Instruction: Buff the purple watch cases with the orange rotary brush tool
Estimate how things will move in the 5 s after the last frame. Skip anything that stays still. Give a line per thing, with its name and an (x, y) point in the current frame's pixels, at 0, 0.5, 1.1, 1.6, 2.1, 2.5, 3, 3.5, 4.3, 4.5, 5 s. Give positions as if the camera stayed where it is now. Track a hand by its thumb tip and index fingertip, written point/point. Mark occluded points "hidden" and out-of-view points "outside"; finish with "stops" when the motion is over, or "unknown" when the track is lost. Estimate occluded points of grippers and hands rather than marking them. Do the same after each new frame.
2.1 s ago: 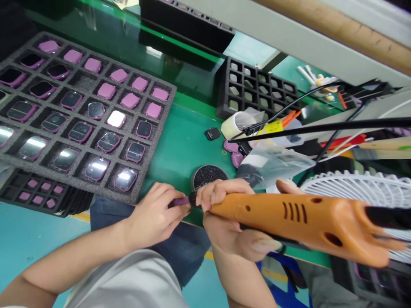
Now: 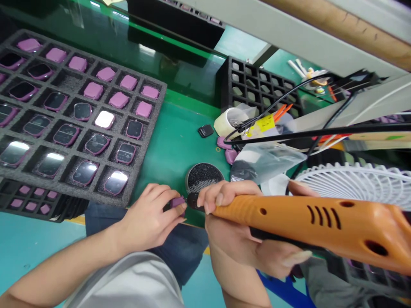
orange rotary tool: (305, 222) (325, 217) (345, 210) (319, 203) (347, 233) (327, 245) (312, 237) (301, 235) (316, 237) (338, 210) (323, 206)
left hand: (182, 216)/(184, 209) (182, 216)/(184, 208) (173, 218)/(187, 206) (179, 213)/(187, 206) (172, 212)/(187, 208) (175, 212)/(187, 208) (174, 212)/(186, 208) (175, 212)/(186, 208) (173, 211)/(186, 204) (163, 215)/(188, 204) (178, 214)/(185, 204)

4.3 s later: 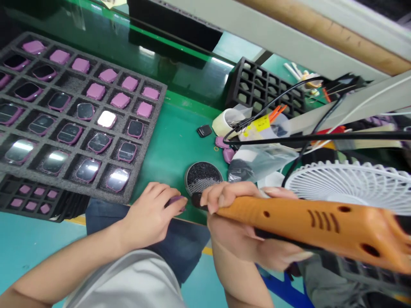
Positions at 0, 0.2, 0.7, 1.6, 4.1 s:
orange rotary tool: (305, 223) (326, 200) (313, 198) (315, 225) (337, 200)
left hand: (173, 208)/(186, 200) (164, 211)/(188, 200) (178, 210)/(185, 201) (182, 212)/(188, 206) (118, 82)/(91, 62)
right hand: (322, 257)/(273, 190) (342, 226)/(301, 180) (323, 218)/(288, 178) (373, 274)/(295, 196) (316, 199)/(349, 182)

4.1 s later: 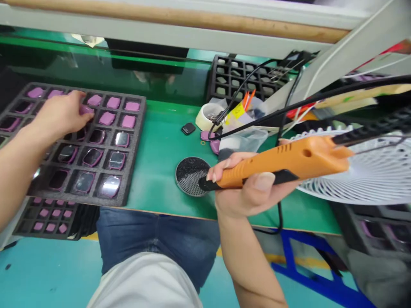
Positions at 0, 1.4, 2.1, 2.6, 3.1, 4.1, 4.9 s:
orange rotary tool: (277, 164) (271, 180) hidden hidden (248, 180) (263, 164) (252, 180)
purple watch case: (86, 111) (170, 197) (171, 198) (171, 199) (172, 201) (176, 199) (179, 200)
left hand: (103, 106)/(81, 95) (176, 207)/(182, 201) (176, 206)/(181, 202) (177, 205)/(181, 203) (170, 206)/(182, 196) (179, 209)/(179, 197) (183, 212)/(185, 200)
right hand: (263, 168)/(283, 147) (294, 200)/(227, 176) unknown

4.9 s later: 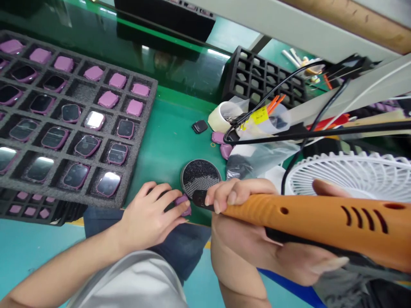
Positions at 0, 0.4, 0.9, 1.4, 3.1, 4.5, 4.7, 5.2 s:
orange rotary tool: (315, 221) (301, 217) (289, 215) (330, 203) (315, 230) (293, 223) (328, 222) (319, 197)
purple watch case: (182, 204) (182, 204) (182, 204) (178, 200) stops
left hand: (184, 217)/(187, 205) (184, 217)/(187, 205) (185, 218)/(186, 204) (165, 216)/(186, 203) (176, 211)/(187, 205) (176, 209)/(185, 204) (171, 209)/(185, 201) (165, 210)/(186, 207)
right hand: (348, 258)/(240, 199) (340, 264)/(231, 200) (283, 240)/(217, 199) (352, 229)/(286, 184) (372, 284)/(291, 193) (322, 272)/(255, 188) (363, 258)/(318, 188) (338, 213)/(295, 173)

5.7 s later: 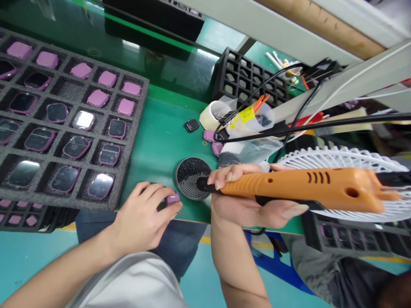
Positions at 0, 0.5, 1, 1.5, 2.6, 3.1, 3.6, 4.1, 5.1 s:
orange rotary tool: (295, 187) (298, 220) (287, 218) (278, 222) (269, 216) (250, 204) (285, 218) (318, 227) (299, 185)
purple watch case: (171, 199) (172, 199) (172, 199) (171, 199) (170, 200) (153, 209) (65, 90) stops
purple watch case: (98, 98) (98, 98) (98, 98) (98, 98) (98, 98) (98, 98) (98, 98) (100, 96) (166, 197)
left hand: (171, 212)/(181, 205) (175, 212)/(181, 206) (175, 212)/(180, 206) (175, 211)/(180, 205) (176, 211)/(181, 204) (152, 202)/(168, 186) (64, 100)/(78, 92) (93, 97)/(91, 89) (166, 204)/(175, 199)
right hand: (308, 207)/(278, 168) (322, 254)/(277, 190) (304, 248)/(264, 192) (276, 244)/(252, 191) (284, 255)/(236, 185) (282, 219)/(253, 184) (324, 255)/(260, 194) (332, 278)/(282, 199) (295, 199)/(270, 169)

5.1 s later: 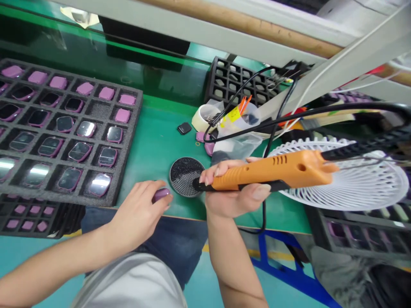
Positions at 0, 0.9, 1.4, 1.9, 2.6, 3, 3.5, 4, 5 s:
orange rotary tool: (268, 171) (258, 191) (238, 186) (227, 189) (273, 172) (266, 172) (278, 194) (252, 195) (235, 192)
purple watch case: (161, 195) (165, 198) (165, 198) (165, 199) (167, 202) (167, 201) (166, 198) stops
left hand: (161, 202)/(170, 196) (170, 205)/(173, 203) (171, 205)/(173, 203) (171, 205)/(174, 203) (171, 209)/(172, 198) (167, 210)/(173, 200) (173, 212)/(174, 203) stops
right hand: (264, 182)/(247, 160) (264, 222)/(234, 171) (236, 218)/(215, 170) (219, 221)/(203, 171) (267, 181)/(248, 160) (264, 183)/(244, 161) (298, 220)/(255, 173) (258, 224)/(223, 177) (224, 223)/(205, 175)

